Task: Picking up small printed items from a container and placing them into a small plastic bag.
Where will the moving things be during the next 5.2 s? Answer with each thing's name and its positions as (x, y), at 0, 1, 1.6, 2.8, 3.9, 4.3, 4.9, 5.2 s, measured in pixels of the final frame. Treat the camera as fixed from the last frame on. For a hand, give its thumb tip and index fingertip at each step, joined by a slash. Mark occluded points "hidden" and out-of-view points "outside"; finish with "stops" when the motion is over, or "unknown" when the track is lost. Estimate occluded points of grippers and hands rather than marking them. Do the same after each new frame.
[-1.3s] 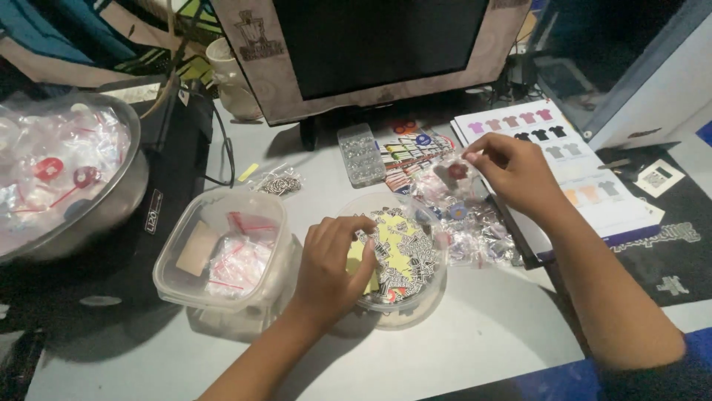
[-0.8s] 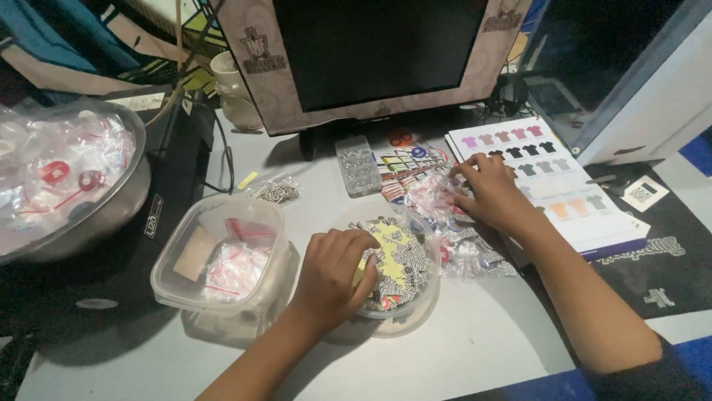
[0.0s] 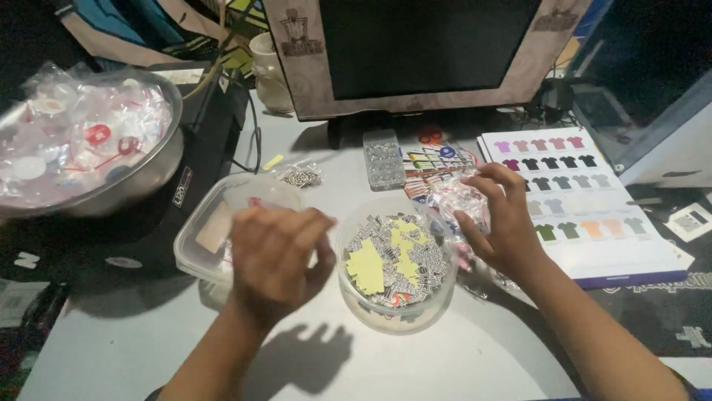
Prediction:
square clear plastic container: (236, 228) (236, 228) (232, 236) (259, 258) (256, 264) (250, 268) (255, 273) (264, 274)
bunch of empty red-striped zip bags: (254, 217) (265, 228) (235, 239) (237, 255) (264, 264) (249, 266) (258, 278) (245, 275)
left hand: (319, 233)/(331, 224) (264, 255)/(268, 252) (220, 209)/(226, 208) (215, 237)/(223, 233) (248, 252)/(263, 230) (231, 232)/(241, 219) (265, 280)/(275, 237) (231, 238)/(253, 226)
right hand: (456, 211)/(463, 178) (437, 248)/(449, 226) (452, 250)/(459, 235) (281, 321)/(271, 319) (291, 329)/(281, 310) (297, 329)/(287, 315) (301, 335)/(292, 321) (316, 344)/(301, 334)

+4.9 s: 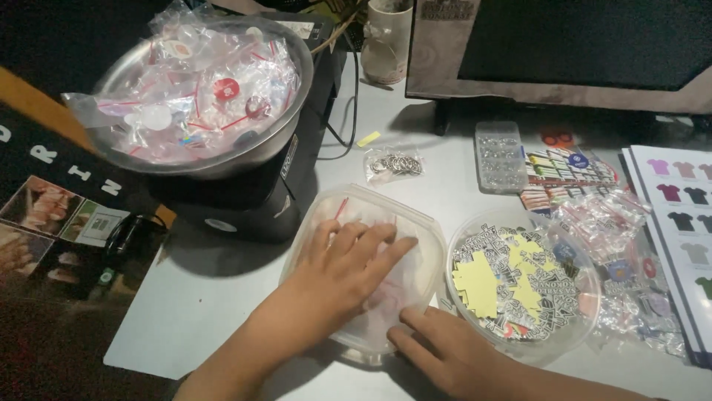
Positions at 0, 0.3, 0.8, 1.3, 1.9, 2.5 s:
square clear plastic container: (365, 273) (375, 277) (374, 272) (370, 291) stops
bunch of empty red-striped zip bags: (376, 284) (373, 283) (366, 262) (364, 271) (362, 265) (367, 274)
left hand: (377, 284)/(405, 243) (358, 235)/(386, 228) (378, 329)/(361, 327) (355, 298)/(366, 294) (345, 313)/(371, 290) (341, 290)/(354, 290)
right hand: (404, 351)/(395, 332) (413, 359)/(395, 343) (404, 348)/(412, 353) (397, 370)/(419, 367) (398, 368)/(389, 356) (407, 378)/(391, 363)

